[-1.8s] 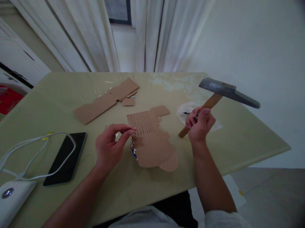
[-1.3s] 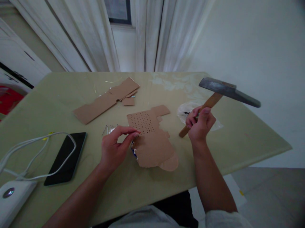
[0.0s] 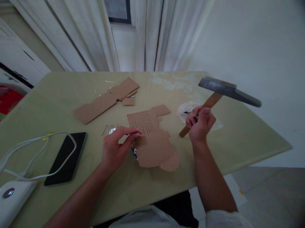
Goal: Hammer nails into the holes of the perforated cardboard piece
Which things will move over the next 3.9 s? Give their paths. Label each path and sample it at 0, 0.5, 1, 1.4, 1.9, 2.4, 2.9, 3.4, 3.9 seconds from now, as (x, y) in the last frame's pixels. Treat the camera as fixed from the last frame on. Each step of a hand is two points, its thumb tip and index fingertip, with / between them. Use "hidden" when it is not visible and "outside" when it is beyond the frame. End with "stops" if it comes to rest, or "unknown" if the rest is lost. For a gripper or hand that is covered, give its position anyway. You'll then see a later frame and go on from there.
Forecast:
hammer with wooden handle: (215, 98) (216, 98) (215, 98) (215, 98) (215, 97) (167, 114) (151, 125) (152, 125) (153, 122)
right hand: (208, 107)/(195, 116) (207, 107)/(195, 116) (208, 107)/(194, 116) (208, 107)/(195, 116) (207, 107)/(194, 116) (172, 123)/(183, 136) (159, 134)/(177, 144) (159, 135)/(178, 147) (159, 133)/(178, 146)

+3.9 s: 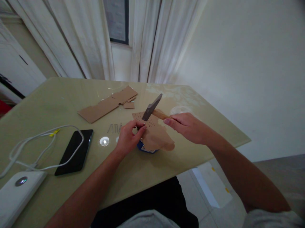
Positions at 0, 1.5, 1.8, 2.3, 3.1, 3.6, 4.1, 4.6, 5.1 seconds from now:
hammer with wooden handle: (157, 113) (156, 118) (157, 116) (155, 121) (157, 117) (155, 119) (153, 124) (156, 114) (184, 91)
left hand: (144, 126)/(144, 128) (145, 128)/(145, 128) (146, 127)/(146, 127) (145, 129)/(145, 127) (149, 132)/(145, 126) (149, 132)/(145, 120) (149, 132)/(145, 120) (147, 129)/(144, 119) (120, 122)/(117, 126)
right hand: (162, 119)/(174, 130) (162, 123)/(176, 133) (163, 122)/(176, 132) (162, 125)/(174, 135) (163, 123)/(175, 134) (160, 124)/(172, 135) (160, 126)/(170, 135) (160, 120)/(171, 130) (183, 96)/(178, 107)

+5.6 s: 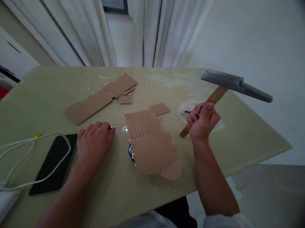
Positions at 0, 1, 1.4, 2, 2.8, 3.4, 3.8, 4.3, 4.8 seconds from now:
hammer with wooden handle: (220, 92) (219, 92) (219, 92) (213, 94) (211, 93) stops
small steel nail: hidden (107, 131) (110, 121) (138, 135) stops
left hand: (112, 128)/(109, 131) (111, 130)/(108, 132) (110, 124)/(107, 126) (132, 135)/(132, 134) (135, 136)/(137, 134) stops
right hand: (213, 102)/(198, 114) (211, 101)/(197, 114) (211, 101)/(196, 114) (208, 102)/(194, 115) (204, 103)/(194, 116) stops

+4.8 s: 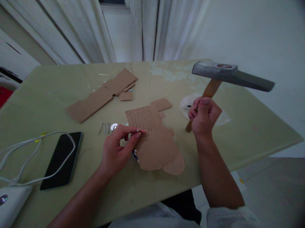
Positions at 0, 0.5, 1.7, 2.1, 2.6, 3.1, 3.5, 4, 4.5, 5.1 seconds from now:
hammer with wooden handle: (214, 85) (213, 85) (212, 86) (207, 87) (167, 115) (159, 121) (154, 123) (155, 122) stops
left hand: (138, 133)/(139, 131) (138, 133)/(140, 131) (139, 134)/(142, 132) (141, 134)/(144, 133) stops
right hand: (206, 97)/(196, 110) (206, 97)/(196, 110) (205, 97)/(195, 110) (203, 97)/(193, 110) (172, 123)/(185, 134) (168, 135)/(191, 141) (164, 137)/(190, 143) (164, 139)/(193, 145) (167, 138)/(192, 146) (166, 136)/(191, 146)

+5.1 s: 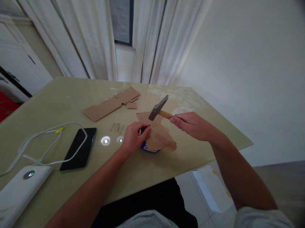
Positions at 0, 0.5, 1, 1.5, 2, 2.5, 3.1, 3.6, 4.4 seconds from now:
left hand: (148, 127)/(150, 127) (148, 127)/(150, 127) (148, 128)/(149, 128) (148, 128)/(149, 128) (148, 128)/(149, 129) (148, 128)/(149, 129) (150, 131)/(150, 123) (152, 131)/(150, 121) (152, 132)/(148, 119)
right hand: (168, 118)/(181, 128) (168, 119)/(180, 128) (167, 121)/(178, 130) (166, 121)/(177, 130) (167, 122)/(179, 131) (166, 123)/(177, 132) (167, 122)/(177, 132) (165, 124)/(175, 133) (165, 120)/(175, 130)

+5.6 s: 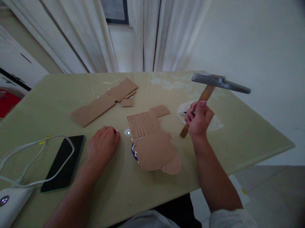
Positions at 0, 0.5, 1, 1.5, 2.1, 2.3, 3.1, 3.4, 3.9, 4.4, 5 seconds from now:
small steel nail: hidden (119, 126) (119, 123) (140, 126) (142, 132) (144, 134) (145, 134) (146, 134) (146, 134) stops
left hand: (116, 133)/(114, 137) (120, 127)/(119, 125) (117, 124)/(119, 120) (137, 122)/(134, 121) (138, 128)/(138, 127) (140, 130)/(141, 128) (142, 132)/(146, 129) (142, 131)/(146, 129) (142, 131)/(146, 130) (143, 132)/(148, 131) (145, 133)/(145, 132)

